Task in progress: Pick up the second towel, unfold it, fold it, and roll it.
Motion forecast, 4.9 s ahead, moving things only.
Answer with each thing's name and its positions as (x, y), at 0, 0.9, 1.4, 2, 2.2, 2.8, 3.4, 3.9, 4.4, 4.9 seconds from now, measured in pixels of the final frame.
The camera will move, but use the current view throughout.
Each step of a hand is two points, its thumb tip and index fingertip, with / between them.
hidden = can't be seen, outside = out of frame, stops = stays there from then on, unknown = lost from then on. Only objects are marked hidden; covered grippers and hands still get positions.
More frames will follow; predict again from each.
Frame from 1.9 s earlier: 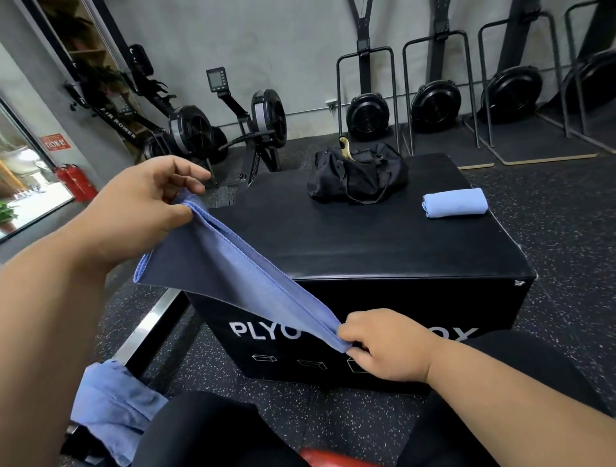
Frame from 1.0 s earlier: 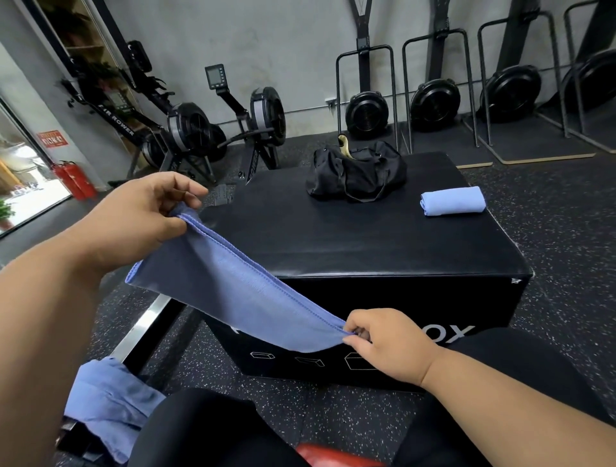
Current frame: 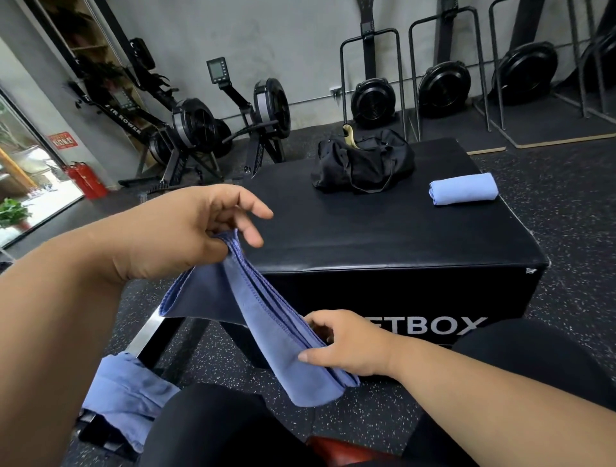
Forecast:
blue microfiber towel: (252, 313) (253, 288) (254, 283) (302, 284) (319, 277) (341, 232) (331, 239) (330, 245) (330, 248) (313, 238)
left hand: (222, 253)/(268, 222) (224, 216)/(255, 181) (213, 213)/(244, 183) (219, 245)/(229, 214) (231, 248)/(238, 220) (260, 235)/(265, 212) (327, 248)/(315, 233) (303, 247)/(287, 238) (284, 248)/(284, 240) (283, 249)/(282, 235)
right hand: (299, 355)/(293, 333) (306, 336)/(303, 305) (321, 333)/(332, 334) (392, 288)/(389, 283) (405, 267)/(403, 256) (394, 187)/(398, 174) (345, 244)/(350, 224) (359, 229)/(370, 213) (365, 215)/(362, 203) (317, 194)/(313, 186)

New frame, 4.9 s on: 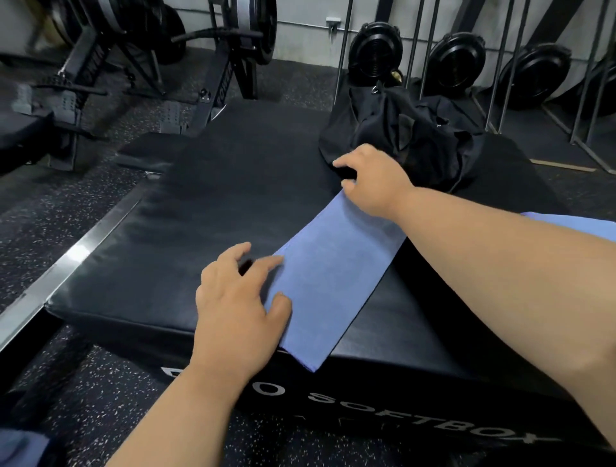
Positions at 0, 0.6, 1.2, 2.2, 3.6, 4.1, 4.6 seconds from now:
blue microfiber towel: (332, 270) (319, 279) (328, 272) (339, 278) (365, 293) stops
left hand: (280, 295)/(279, 260) (286, 304)/(272, 262) (238, 296)/(252, 266) (277, 338)/(295, 327) (331, 305)/(323, 290) (333, 317)/(322, 321) (330, 307)/(324, 286)
right hand: (344, 185)/(336, 166) (312, 245)/(317, 208) (290, 403)/(264, 329) (361, 364)/(331, 306) (409, 334)/(396, 303) (407, 335)/(413, 348) (406, 326)/(406, 316)

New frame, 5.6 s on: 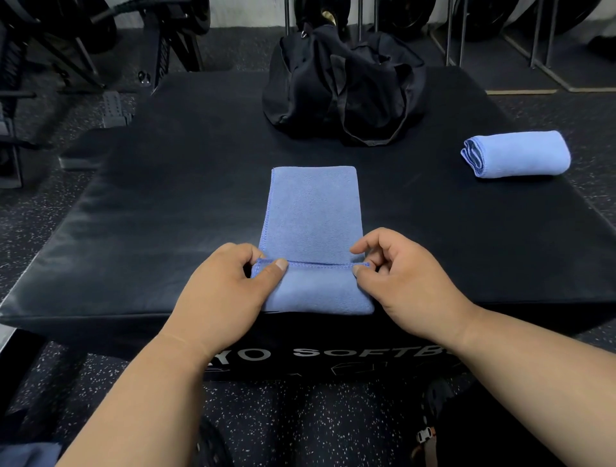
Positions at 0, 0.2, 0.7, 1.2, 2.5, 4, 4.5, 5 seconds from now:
blue microfiber towel: (313, 241) (314, 240) (313, 247) (313, 259) (309, 259) (309, 258) (308, 260) (308, 252)
left hand: (281, 257)/(262, 281) (282, 249)/(259, 275) (275, 265)/(278, 240) (276, 311)/(265, 318) (273, 277)/(251, 303) (281, 364)/(300, 294) (274, 329)/(288, 283) (272, 301)/(288, 286)
right hand: (359, 265)/(355, 254) (361, 256)/(357, 243) (343, 315)/(335, 238) (351, 340)/(319, 276) (348, 281)/(346, 264) (354, 273)/(356, 263) (358, 335)/(334, 285) (363, 277)/(351, 265)

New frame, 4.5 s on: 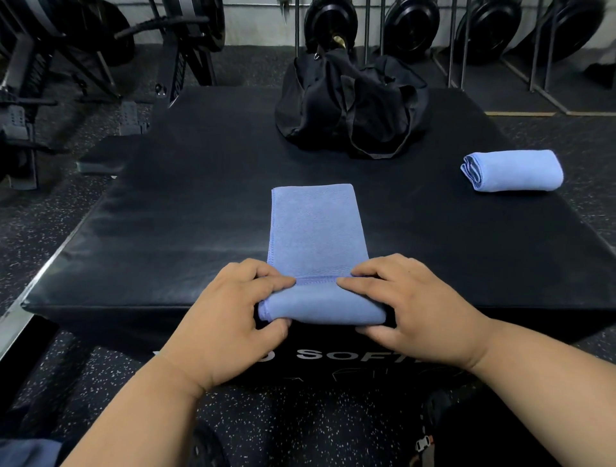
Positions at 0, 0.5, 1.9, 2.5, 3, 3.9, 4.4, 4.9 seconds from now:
blue microfiber towel: (318, 260) (318, 252) (320, 256) (327, 280) (326, 273) (328, 274) (324, 274) (360, 276)
left hand: (284, 322)/(298, 281) (284, 296)/(299, 281) (295, 320)/(301, 265) (285, 279)/(288, 259) (290, 251)/(279, 230) (292, 257)/(294, 234) (290, 259)/(280, 241) (332, 265)/(335, 272)
right hand: (362, 331)/(341, 284) (368, 277)/(357, 264) (347, 320)/(334, 268) (360, 274)/(357, 255) (360, 246)/(362, 251) (359, 259)/(345, 237) (356, 271)/(345, 243) (408, 264)/(388, 242)

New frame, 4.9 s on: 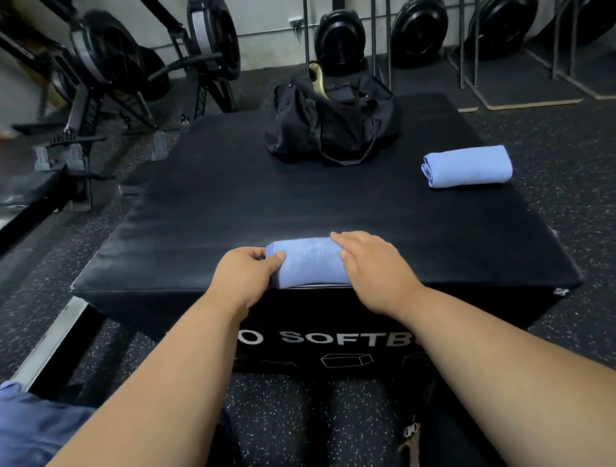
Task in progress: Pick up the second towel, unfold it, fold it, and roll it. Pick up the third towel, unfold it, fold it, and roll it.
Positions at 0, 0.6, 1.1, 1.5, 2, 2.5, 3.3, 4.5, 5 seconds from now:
blue microfiber towel: (308, 262) (441, 220) (480, 194) (483, 192) (490, 191) (494, 188) (484, 186) hidden hidden
rolled blue towel: (468, 167) (468, 167) (468, 167) (468, 167) (468, 167) (471, 158) (456, 158) hidden hidden
left hand: (284, 254)/(287, 259) (414, 220)/(408, 225) (448, 191)/(424, 189) (449, 189)/(427, 195) (443, 187)/(434, 196) (450, 162)/(435, 177) (427, 156)/(413, 174) outside (44, 459)/(38, 451)
right hand: (347, 251)/(336, 235) (455, 231)/(454, 207) (478, 224)/(500, 186) (477, 223)/(500, 184) (464, 227)/(485, 188) (463, 225)/(484, 188) (451, 223)/(470, 184) (131, 401)/(130, 380) (84, 402)/(87, 389)

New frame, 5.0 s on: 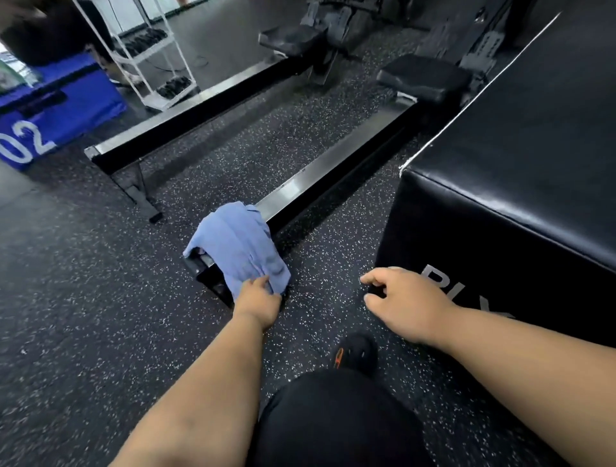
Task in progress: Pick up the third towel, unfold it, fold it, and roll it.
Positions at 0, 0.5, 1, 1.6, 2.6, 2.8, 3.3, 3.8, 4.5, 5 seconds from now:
crumpled blue towel: (238, 246) (238, 246) (233, 239) (232, 239) (243, 242) (245, 242) (232, 229) (278, 178) outside outside
left hand: (274, 294)/(266, 281) (265, 253)/(264, 258) (247, 245)/(249, 259) (245, 242)/(246, 247) (220, 229)/(224, 232) (223, 232)/(223, 233) (182, 176)/(180, 180) (239, 46)/(212, 51) unknown
right hand: (367, 293)/(361, 277) (365, 282)/(359, 270) (368, 274)/(361, 264) (363, 271)/(355, 261) (360, 266)/(352, 256) (366, 269)/(358, 258) (379, 281)/(368, 268) (451, 285)/(442, 252) unknown

